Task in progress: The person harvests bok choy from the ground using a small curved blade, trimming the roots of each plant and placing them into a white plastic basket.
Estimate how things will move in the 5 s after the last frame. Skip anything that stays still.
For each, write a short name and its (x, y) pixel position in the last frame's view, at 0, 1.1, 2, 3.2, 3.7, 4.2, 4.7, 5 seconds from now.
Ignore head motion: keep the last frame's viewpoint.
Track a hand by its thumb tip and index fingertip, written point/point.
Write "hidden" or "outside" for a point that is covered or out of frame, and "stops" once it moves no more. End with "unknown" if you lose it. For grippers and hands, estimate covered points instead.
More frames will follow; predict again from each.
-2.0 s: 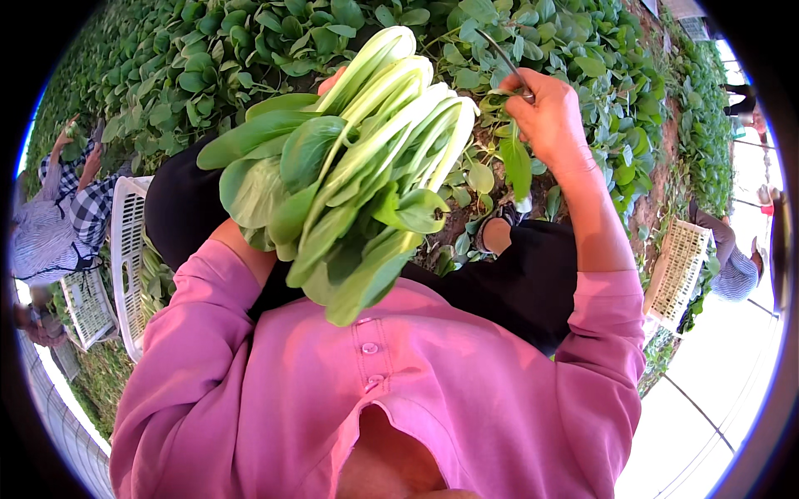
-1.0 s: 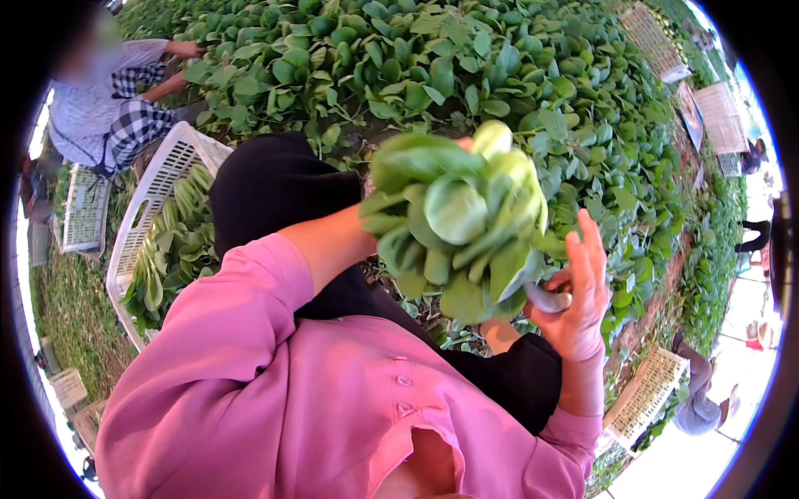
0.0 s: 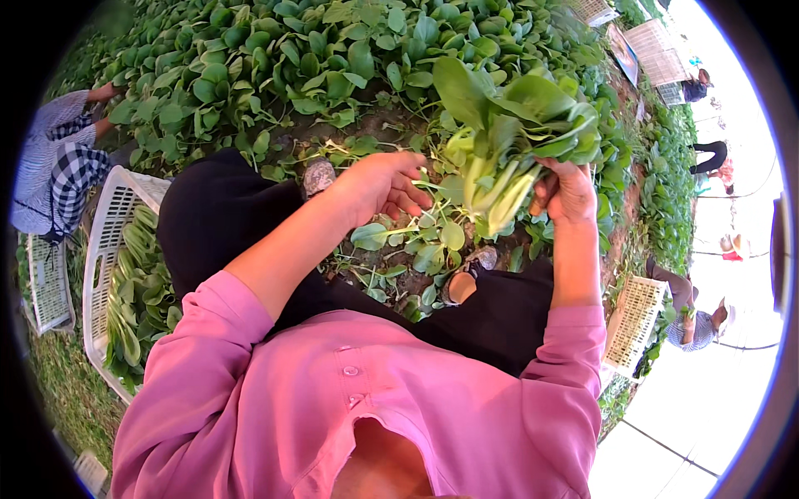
small curved knife with wooden handle: hidden (585, 187) (581, 170) (372, 142) (355, 114) (351, 122) (365, 111) (363, 135)
large bunch of bok choy: (512, 140) (131, 379) (136, 360) hidden hidden hidden hidden hidden
bunch of bok choy: hidden hidden hidden (316, 77) (316, 77) (308, 70) (313, 70) (329, 89)
left hand: (420, 157)/(421, 171) (129, 376)/(126, 371) (182, 366)/(181, 372) (328, 127)/(338, 116) (313, 105)/(318, 96) (312, 113)/(316, 100) (316, 122)/(314, 110) (329, 135)/(335, 121)
right hand: (539, 154)/(541, 136) (584, 154)/(567, 152) (574, 149)/(560, 151) (370, 135)/(362, 146) (351, 111)/(347, 122) (345, 119)/(346, 132) (354, 104)/(351, 116) (370, 111)/(364, 115)

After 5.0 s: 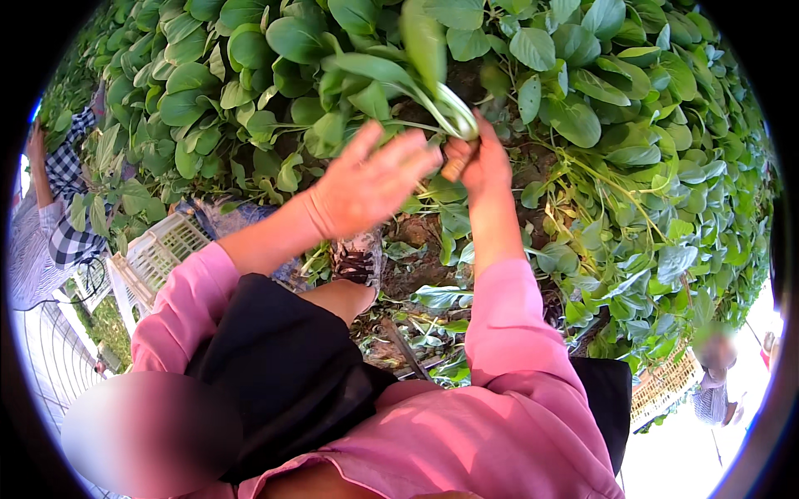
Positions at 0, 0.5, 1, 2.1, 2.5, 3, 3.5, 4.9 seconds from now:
small curved knife with wooden handle: (458, 156) (451, 173) (436, 126) (465, 141) (440, 162) (441, 138) (415, 97) (465, 171)
bunch of bok choy: (406, 85) (373, 267) (307, 160) (346, 197) (346, 223) (324, 101) (306, 86) (358, 247)
left hand: (399, 191)/(411, 170) (420, 246)/(423, 245) (356, 166)/(357, 141) (370, 232)/(378, 193) (393, 226)/(397, 181) (367, 116)/(378, 95) (341, 96)/(349, 71) (397, 238)/(410, 196)
right hand: (477, 117)/(465, 117) (434, 186)/(437, 187) (433, 132)/(432, 144) (446, 140)/(441, 138) (423, 162)/(417, 168) (422, 82)/(416, 100) (409, 80)/(398, 99) (442, 178)/(448, 176)

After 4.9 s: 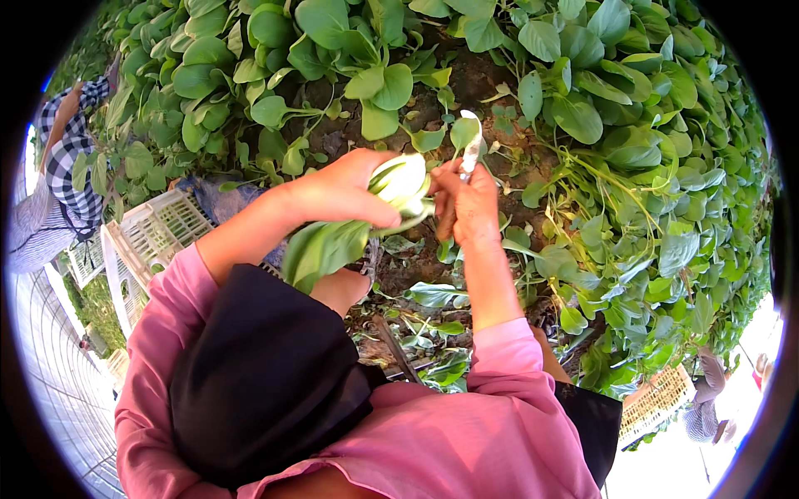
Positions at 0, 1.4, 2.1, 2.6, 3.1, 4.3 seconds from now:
small curved knife with wooden handle: (467, 165) (414, 109) (451, 114) (422, 177) (473, 118) (435, 132)
bunch of bok choy: (356, 218) (298, 144) (313, 205) (312, 209) (342, 162) (332, 187)
left hand: (396, 222)/(411, 182) (329, 157)/(337, 106) (336, 226)/(356, 198) (312, 167)/(353, 146) (376, 184)/(392, 165) (349, 220)/(365, 164)
right hand: (444, 171)/(450, 169) (400, 94)/(395, 108) (422, 110)/(434, 100) (388, 196)/(399, 174) (471, 114)/(454, 120) (413, 128)/(417, 127)

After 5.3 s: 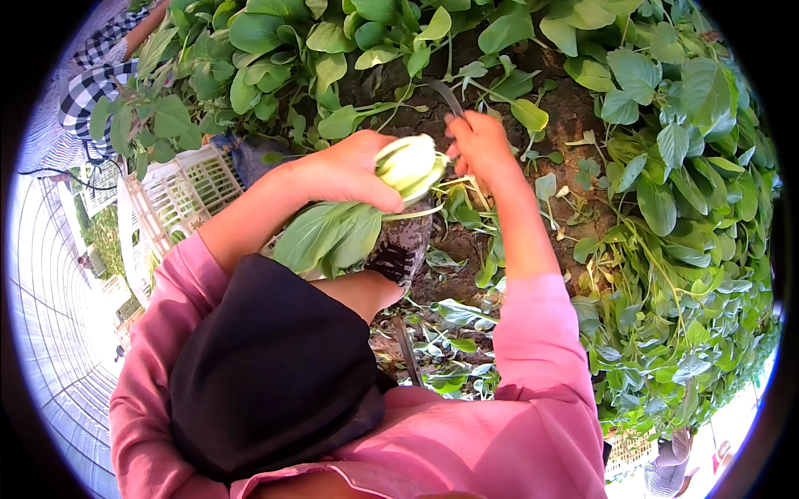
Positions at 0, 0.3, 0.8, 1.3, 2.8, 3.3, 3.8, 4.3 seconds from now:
small curved knife with wooden handle: (457, 112) (480, 121) (439, 83) (458, 91) (590, 235) (587, 189) (556, 198) (622, 254)
bunch of bok choy: (360, 206) (344, 80) (312, 97) (314, 116) (555, 168) (530, 122) (506, 134) (501, 262)
left hand: (393, 199)/(408, 173) (388, 107)/(401, 85) (354, 115)/(367, 69) (357, 140)/(371, 87) (556, 218)/(581, 211) (540, 138)/(575, 109) (520, 162)/(552, 126) (515, 304)/(566, 218)
right hand: (450, 116)/(451, 132) (466, 61)/(464, 77) (429, 67)/(428, 87) (447, 100)/(447, 111) (615, 201)/(601, 198) (598, 172)/(580, 175) (555, 193)/(544, 206) (630, 250)/(608, 230)

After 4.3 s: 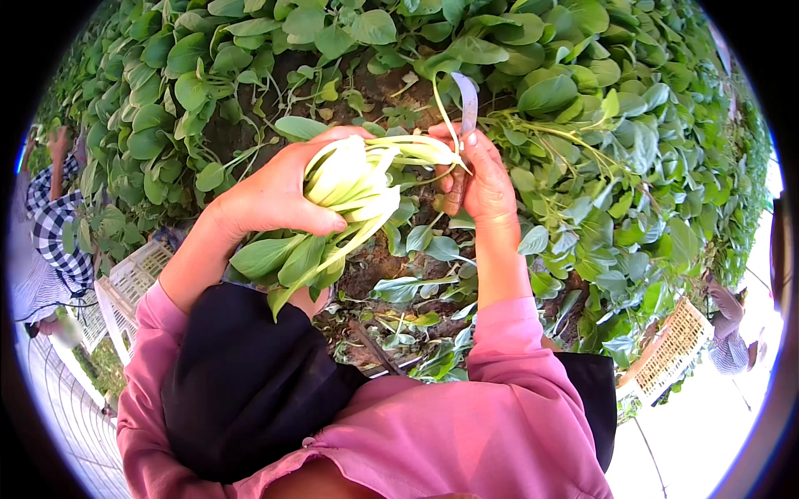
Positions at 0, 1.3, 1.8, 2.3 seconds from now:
small curved knife with wooden handle: (464, 140) (672, 431) (674, 429) (690, 398)
bunch of bok choy: (331, 206) (456, 478) (449, 443) (456, 418)
left hand: (340, 226)/(369, 143) outside/(581, 426) (574, 467)/(621, 358) (566, 457)/(614, 364)
right hand: (463, 130)/(439, 131) (644, 451)/(642, 423) (653, 447)/(653, 415) (669, 415)/(663, 374)

